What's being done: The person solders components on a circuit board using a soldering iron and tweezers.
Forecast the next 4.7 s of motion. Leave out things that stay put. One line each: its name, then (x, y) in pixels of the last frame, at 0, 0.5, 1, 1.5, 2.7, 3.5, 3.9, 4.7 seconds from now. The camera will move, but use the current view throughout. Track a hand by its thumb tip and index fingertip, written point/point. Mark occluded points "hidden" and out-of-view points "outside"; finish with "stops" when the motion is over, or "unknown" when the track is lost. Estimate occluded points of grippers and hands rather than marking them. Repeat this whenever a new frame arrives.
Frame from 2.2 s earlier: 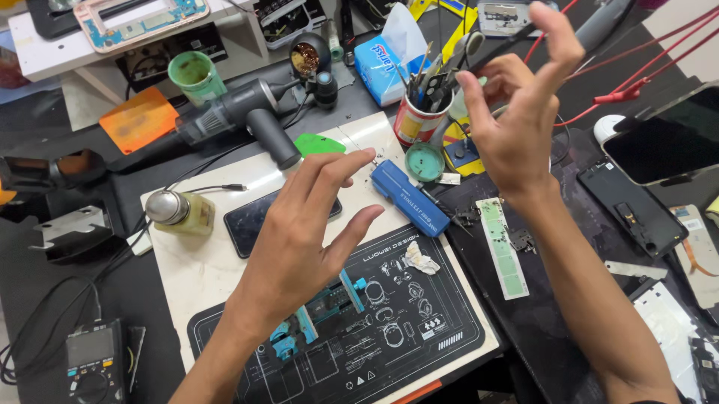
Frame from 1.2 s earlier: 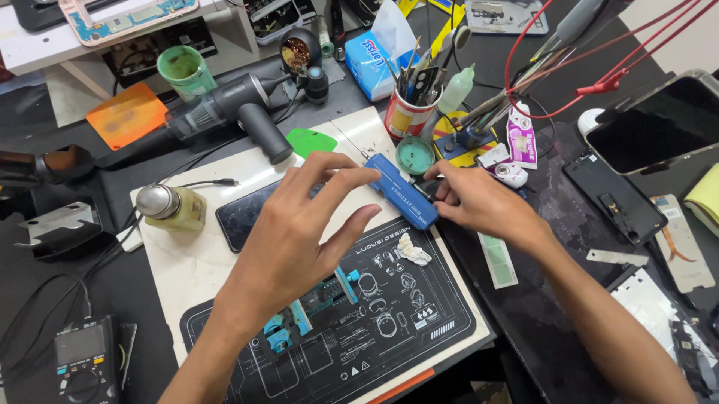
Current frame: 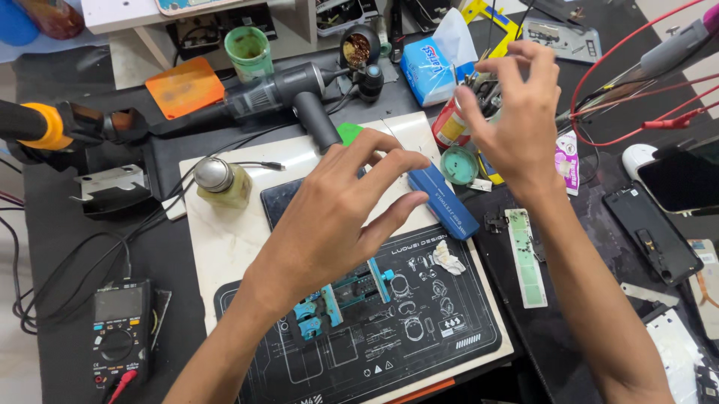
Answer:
black hot air gun with orange collar: (25, 122) (25, 122) (25, 122) (25, 122) outside (142, 296) (151, 301) (150, 303)
metal tweezers: hidden (592, 9) (405, 157) (334, 257) (363, 247) (359, 249) (355, 250) (368, 247)
left hand: (423, 202)/(420, 169) (408, 182)/(399, 150) (396, 186)/(396, 168) (145, 235)/(113, 200) outside (185, 298)/(173, 254) (194, 306)/(184, 266) (198, 303)/(185, 266)
right hand: (470, 91)/(486, 80) (528, 61)/(526, 54) (400, 189)/(421, 145) (352, 265)/(329, 259) (366, 249)/(354, 244) (361, 249)/(359, 236) (357, 253)/(353, 240) (373, 247)/(372, 238)

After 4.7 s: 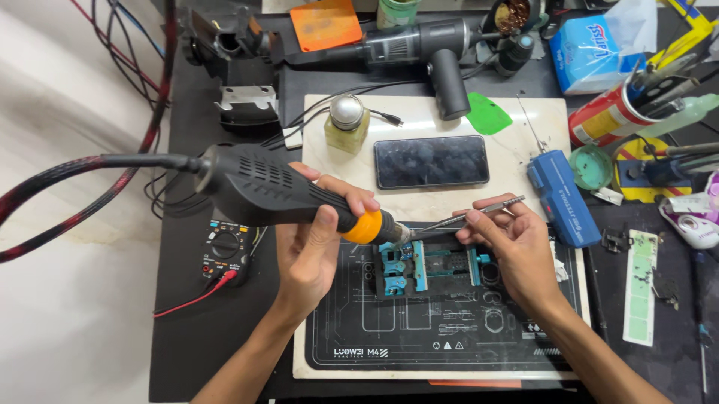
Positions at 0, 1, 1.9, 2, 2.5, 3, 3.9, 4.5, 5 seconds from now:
black hot air gun with orange collar: (290, 195) (296, 189) (264, 197) (260, 198) (275, 195) (306, 184) (311, 184) (314, 195) (315, 195)
metal tweezers: (469, 215) (469, 228) (481, 238) (479, 238) (472, 221) (468, 227) stops
left hand: (329, 208)/(323, 172) (335, 203)/(329, 167) (300, 210)/(296, 171) (298, 209)/(295, 171) (309, 207)/(307, 169) (357, 197)/(344, 165) (363, 195)/(350, 165) (368, 206)/(352, 176) (370, 207)/(352, 177)
right hand: (476, 216)/(475, 207) (472, 231)/(478, 227) (485, 245)/(495, 241) (484, 245)/(494, 240) (478, 224)/(484, 221) (473, 229)/(478, 225) (467, 230)/(475, 226) stops

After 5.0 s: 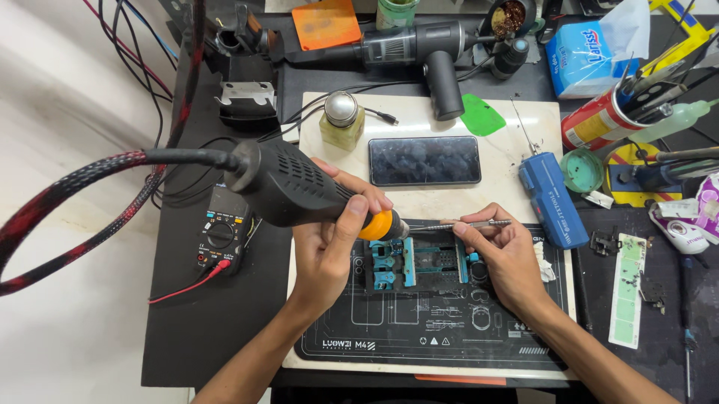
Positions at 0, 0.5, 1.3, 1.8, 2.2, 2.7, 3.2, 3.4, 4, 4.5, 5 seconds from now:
right hand: (459, 229)/(465, 223) (479, 221)/(481, 218) (479, 222)/(482, 219) (476, 223)/(479, 219) stops

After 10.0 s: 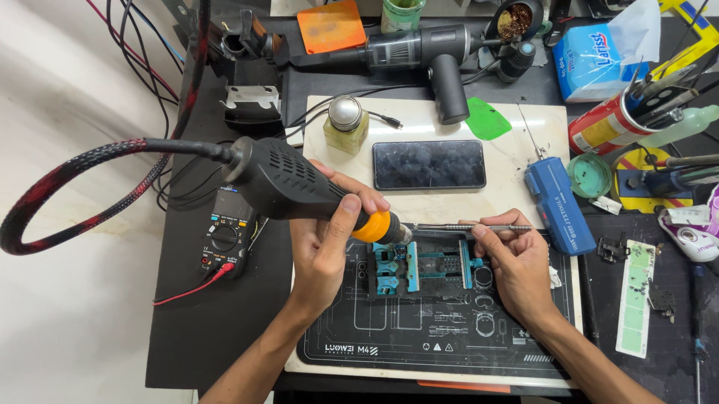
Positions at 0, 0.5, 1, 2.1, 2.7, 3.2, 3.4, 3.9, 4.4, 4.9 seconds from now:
right hand: (479, 231)/(482, 226) (478, 231)/(483, 226) (479, 231)/(481, 227) (465, 237)/(472, 232) stops

